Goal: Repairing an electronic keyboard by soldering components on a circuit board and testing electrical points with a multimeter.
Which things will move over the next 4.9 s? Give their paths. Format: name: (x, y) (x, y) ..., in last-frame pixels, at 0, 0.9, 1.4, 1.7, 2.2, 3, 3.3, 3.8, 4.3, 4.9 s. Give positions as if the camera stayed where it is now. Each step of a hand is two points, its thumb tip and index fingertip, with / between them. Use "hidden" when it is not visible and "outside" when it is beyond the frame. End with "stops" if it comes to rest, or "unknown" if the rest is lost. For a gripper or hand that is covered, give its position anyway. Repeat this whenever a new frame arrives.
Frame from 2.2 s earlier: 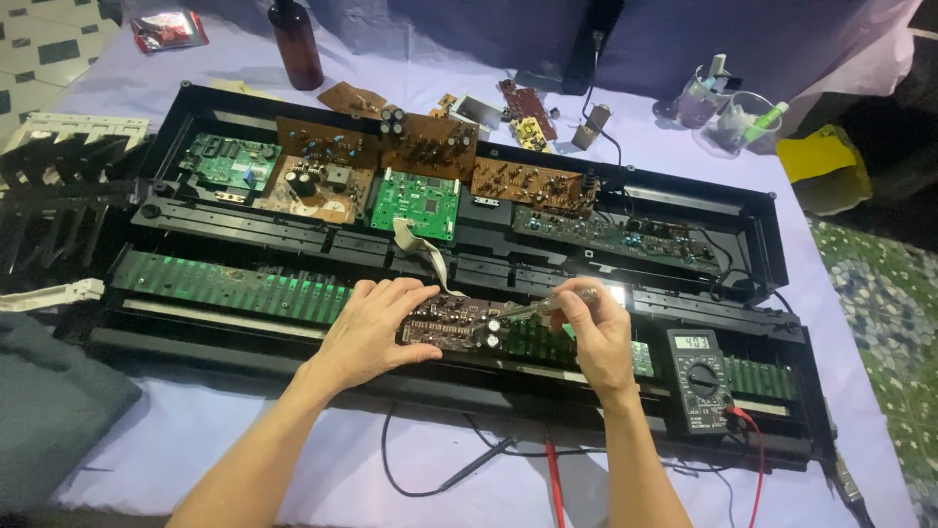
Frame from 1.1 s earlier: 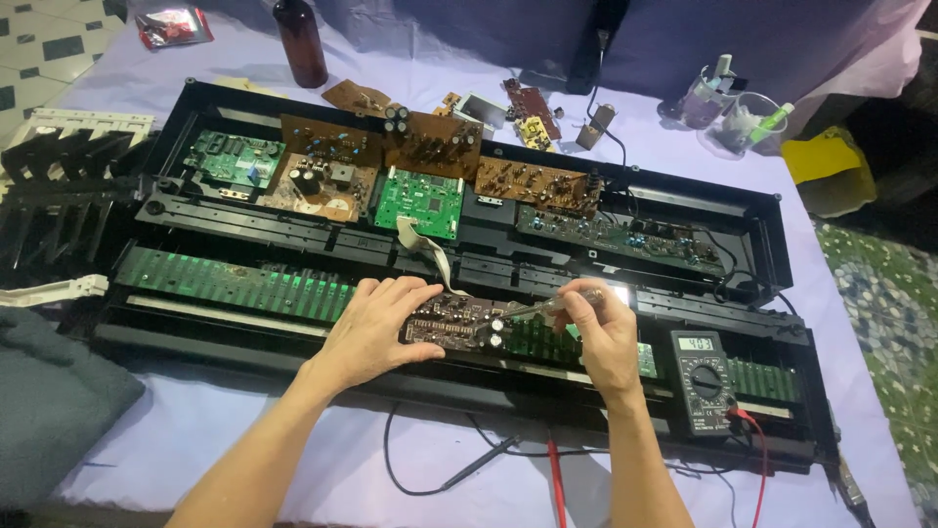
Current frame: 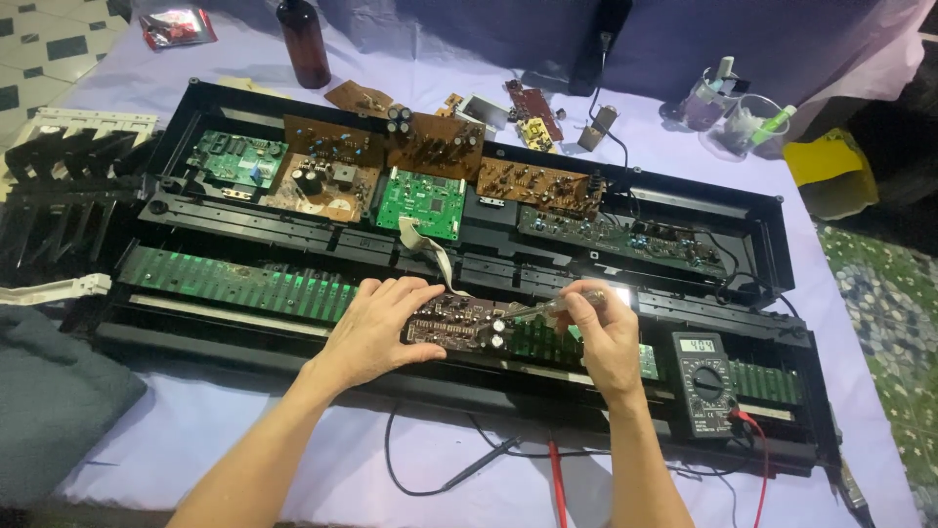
slim metal screwdriver with clear handle: (551, 305) (565, 306) (565, 303) (563, 303) (580, 304) (581, 310) (571, 314) (569, 314) (565, 316) (573, 313)
right hand: (570, 294)/(559, 293) (589, 287)/(578, 291) (593, 283)/(577, 289) (595, 283)/(580, 288) (612, 283)/(597, 290) (603, 296)/(591, 295) (586, 297)/(577, 299) (586, 304)/(577, 300) (580, 309)/(571, 300) (583, 304)/(592, 283)

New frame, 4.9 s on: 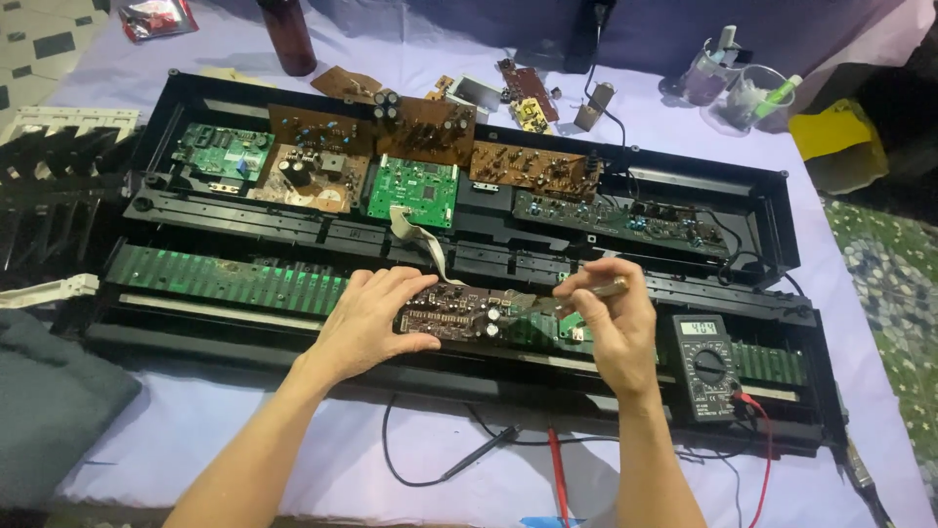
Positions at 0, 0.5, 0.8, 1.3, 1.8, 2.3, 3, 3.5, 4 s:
slim metal screwdriver with clear handle: (567, 301) (557, 300) (557, 301) (565, 298) (569, 300) (555, 309) (533, 333) (544, 330) (539, 326)
right hand: (577, 291)/(586, 269) (563, 294)/(572, 272) (562, 294)/(571, 275) (573, 290)/(582, 275) (578, 290)/(586, 275) (553, 300)/(564, 290) (510, 328)/(522, 317) (526, 319)/(535, 317) (521, 320)/(531, 317)

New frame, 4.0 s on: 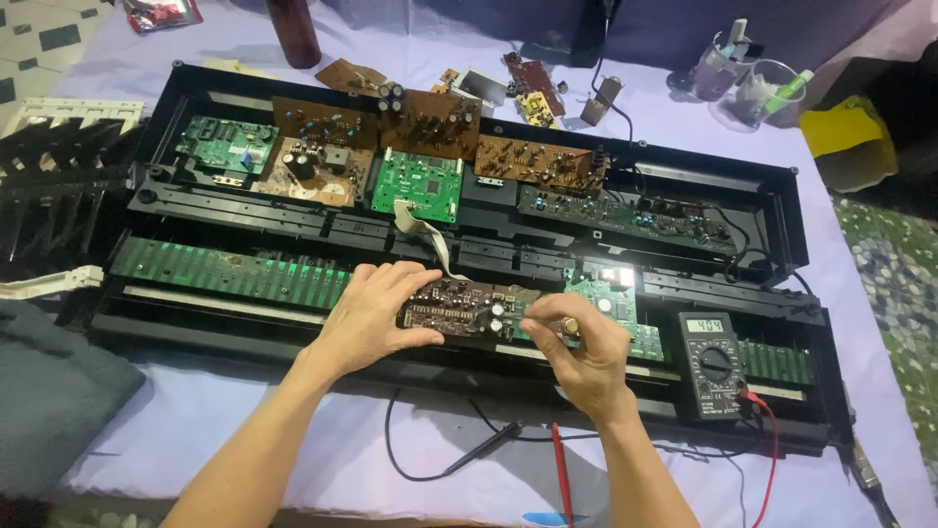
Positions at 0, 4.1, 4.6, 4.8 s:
slim metal screwdriver with clear handle: (542, 323) (593, 312) stops
right hand: (523, 317)/(534, 313) (612, 292)/(610, 296) (602, 291)/(600, 304) (607, 295)/(599, 308)

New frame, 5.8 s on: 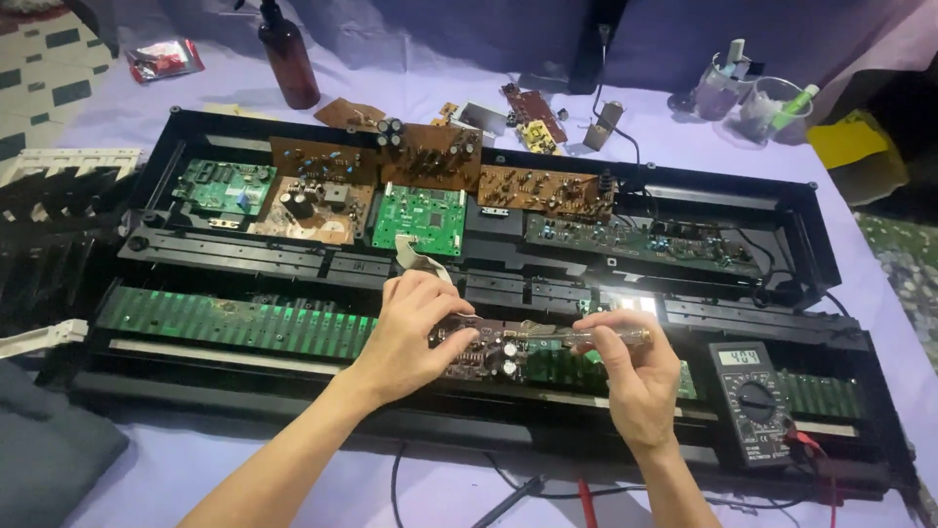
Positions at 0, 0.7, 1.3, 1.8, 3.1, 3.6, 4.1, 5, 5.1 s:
slim metal screwdriver with clear handle: (582, 337) (571, 340) (583, 337) (612, 335) (601, 335) (608, 335) (581, 305) (562, 325) (571, 312)
right hand: (601, 331)/(594, 326) (588, 337)/(583, 331) (601, 334)/(596, 329) (629, 316)/(627, 318) (613, 317)/(613, 322) (617, 316)/(616, 322) (573, 293)/(582, 276) (577, 256)/(583, 310) (582, 250)/(566, 297)

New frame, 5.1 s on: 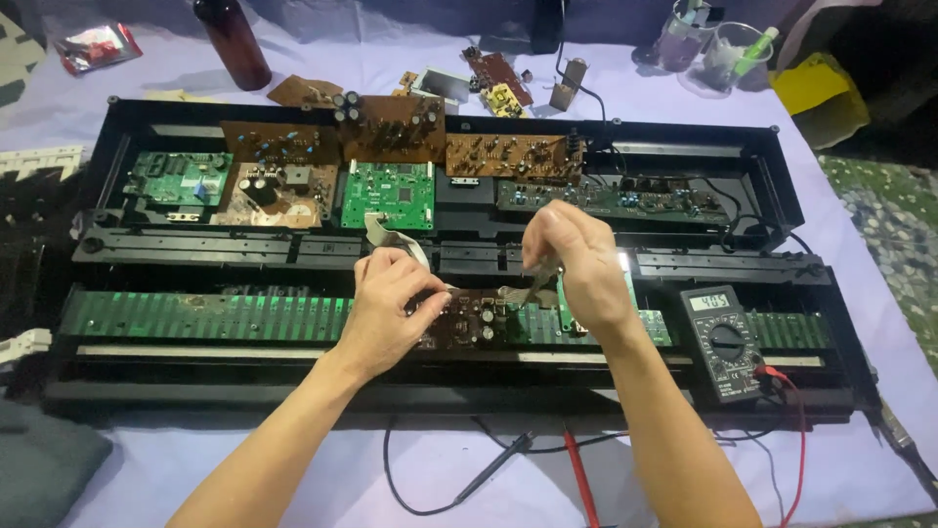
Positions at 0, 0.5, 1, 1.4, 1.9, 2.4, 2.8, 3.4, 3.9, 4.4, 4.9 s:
slim metal screwdriver with clear handle: (542, 276) (545, 279) (542, 284) (529, 301) (525, 299) (536, 274) stops
right hand: (548, 212)/(536, 262) (569, 199)/(533, 235) (569, 212)/(530, 233) (558, 215)/(528, 249) (575, 212)/(530, 252) (520, 234)/(530, 230) (529, 255)/(514, 221) (538, 253)/(513, 235) (541, 271)/(527, 252) (540, 271)/(518, 232) (549, 258)/(529, 229)

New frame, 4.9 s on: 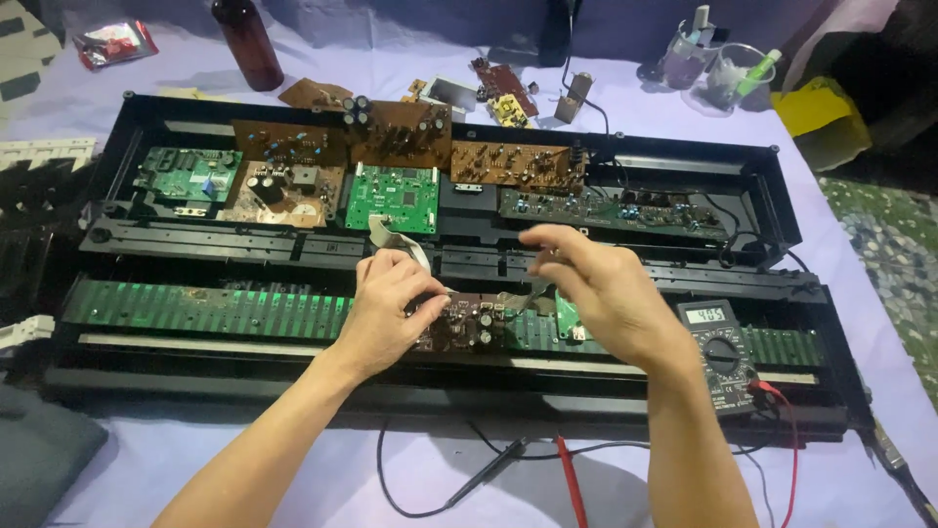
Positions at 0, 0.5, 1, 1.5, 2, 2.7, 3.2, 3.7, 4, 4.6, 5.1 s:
slim metal screwdriver with clear handle: (539, 282) (541, 287) (540, 278) (536, 281) (541, 279) (615, 306) (606, 307) (602, 310) (584, 319) (576, 320) (568, 322)
right hand: (549, 263)/(531, 233) (549, 269)/(524, 247) (529, 256)/(528, 248) (531, 253)/(529, 252) (535, 250)/(537, 255) (639, 264)/(627, 271) (630, 266)/(618, 272) (621, 273)/(612, 277) (595, 288)/(588, 302) (606, 261)/(573, 319) (569, 266)/(549, 305)

